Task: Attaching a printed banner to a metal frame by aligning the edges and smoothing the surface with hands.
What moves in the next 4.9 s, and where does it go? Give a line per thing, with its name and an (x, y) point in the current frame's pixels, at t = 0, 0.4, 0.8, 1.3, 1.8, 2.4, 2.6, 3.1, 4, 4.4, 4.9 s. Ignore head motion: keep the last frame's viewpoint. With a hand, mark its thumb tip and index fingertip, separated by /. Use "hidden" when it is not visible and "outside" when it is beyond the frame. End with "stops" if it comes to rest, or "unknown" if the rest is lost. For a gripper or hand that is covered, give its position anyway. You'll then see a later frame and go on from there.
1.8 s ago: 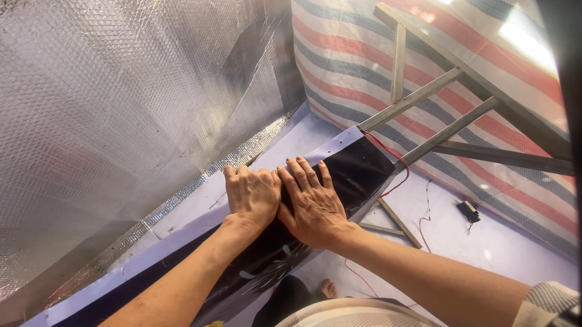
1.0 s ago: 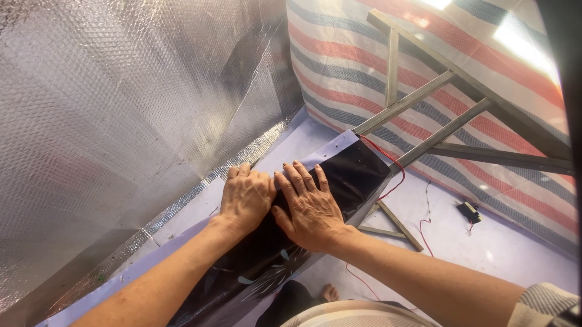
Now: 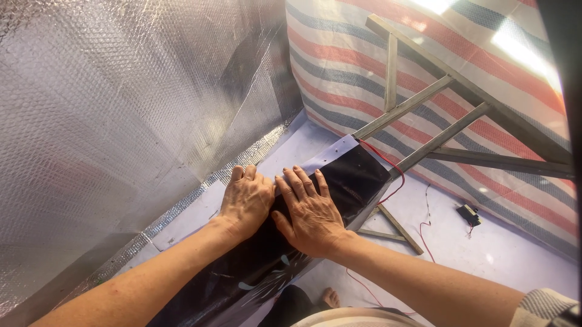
left hand: (273, 190)/(263, 192) (276, 187)/(263, 196) (275, 185)/(264, 195) (274, 185)/(262, 194) (272, 203)/(256, 192) (275, 196)/(266, 191) (273, 194)/(266, 190) (272, 184)/(265, 197) (268, 186)/(263, 203) (273, 184)/(267, 202) (275, 184)/(269, 201)
right hand: (274, 217)/(277, 179) (275, 217)/(277, 179) (276, 217)/(278, 179) (275, 217)/(277, 179) (285, 208)/(283, 171) (332, 207)/(322, 192) (331, 208)/(322, 194) (332, 209)/(322, 193) (328, 207)/(320, 189) (269, 200)/(263, 185) (269, 197)/(268, 188)

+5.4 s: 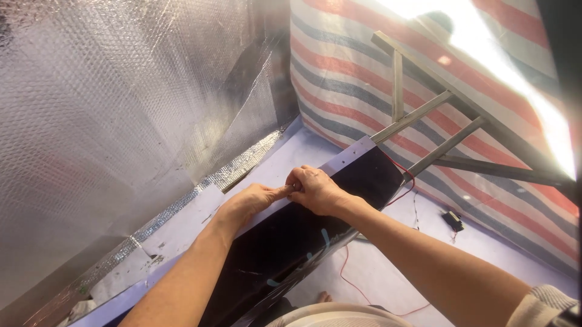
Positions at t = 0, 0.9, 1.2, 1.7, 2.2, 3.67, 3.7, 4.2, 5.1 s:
left hand: (294, 186)/(286, 199) (293, 187)/(290, 201) (286, 192)/(288, 205) (281, 187)/(284, 203) (279, 187)/(280, 208) (270, 186)/(274, 194) stops
right hand: (292, 196)/(292, 188) (288, 194)/(291, 187) (289, 196)/(291, 189) (289, 193)/(291, 196) (291, 193)/(293, 186) (286, 192)/(293, 193) (287, 191)/(293, 193) (279, 189)/(296, 192) (280, 189)/(295, 195)

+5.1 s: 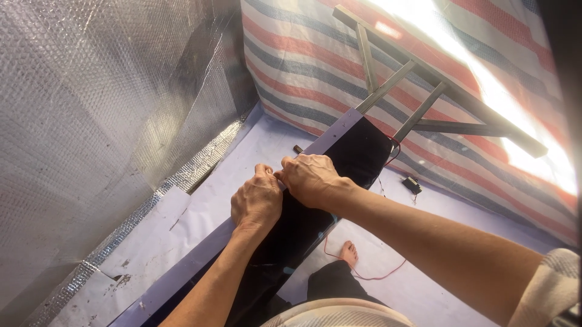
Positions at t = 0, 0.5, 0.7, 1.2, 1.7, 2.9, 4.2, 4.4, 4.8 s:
dark printed banner with white border: (258, 250) (259, 251) (259, 250) (260, 251) (260, 251) (260, 251) (253, 262) (253, 262) (254, 256)
left hand: (268, 171)/(271, 178) (267, 170)/(270, 178) (267, 171)/(271, 179) (267, 172)/(270, 178) (269, 170)/(271, 177) (268, 171)/(270, 178) (286, 169)/(277, 176) (288, 168)/(280, 181) (287, 168)/(280, 186)
right hand: (277, 172)/(292, 177) (284, 173)/(289, 176) (284, 173)/(290, 177) (279, 171)/(289, 176) (284, 172)/(290, 178) (278, 171)/(295, 173) (291, 209)/(297, 201) stops

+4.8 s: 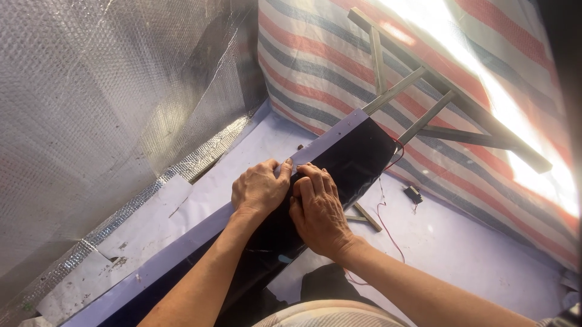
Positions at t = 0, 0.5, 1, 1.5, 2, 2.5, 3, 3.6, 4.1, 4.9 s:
dark printed banner with white border: (251, 243) (253, 243) (267, 232) (273, 225) (296, 211) (301, 207) (293, 213) (243, 248) (183, 306) outside
left hand: (290, 159)/(282, 177) (289, 158)/(281, 179) (286, 155)/(281, 175) (280, 143)/(277, 149) (343, 123)/(335, 129) (341, 121)/(343, 128) (330, 106)/(321, 103) (250, 207)/(237, 195) (244, 208)/(235, 192) (188, 296)/(134, 293)
right hand: (291, 201)/(297, 197) (291, 201)/(297, 196) (308, 185)/(307, 173) (338, 152)/(348, 128) (338, 153)/(352, 125) (335, 156)/(350, 125) (328, 166)/(344, 136) (320, 169)/(329, 139) (255, 254)/(254, 209) (260, 251)/(261, 207)

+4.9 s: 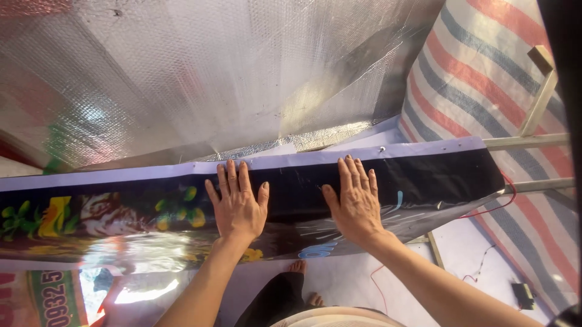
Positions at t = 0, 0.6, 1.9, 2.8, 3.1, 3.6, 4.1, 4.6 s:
dark printed banner with white border: (218, 207) (213, 209) (114, 209) (120, 210) (120, 209) (118, 210) stops
left hand: (267, 185)/(242, 166) (267, 182)/(243, 162) outside outside outside outside outside outside
right hand: (323, 188)/(340, 161) (324, 189)/(338, 162) (110, 188)/(118, 166) stops

